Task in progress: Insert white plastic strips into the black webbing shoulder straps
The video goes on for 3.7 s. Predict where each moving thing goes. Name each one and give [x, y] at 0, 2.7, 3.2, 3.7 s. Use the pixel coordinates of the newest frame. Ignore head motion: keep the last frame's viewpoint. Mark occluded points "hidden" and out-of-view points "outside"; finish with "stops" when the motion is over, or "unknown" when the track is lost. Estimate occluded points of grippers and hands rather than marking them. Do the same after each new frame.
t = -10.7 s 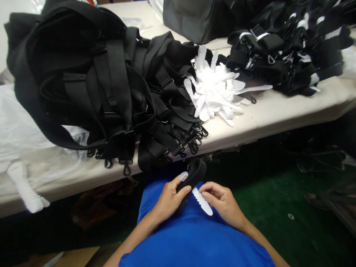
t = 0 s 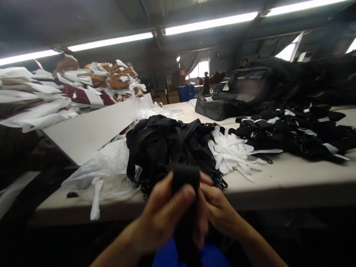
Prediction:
black webbing shoulder strap: [186, 200] hidden hidden [215, 211]

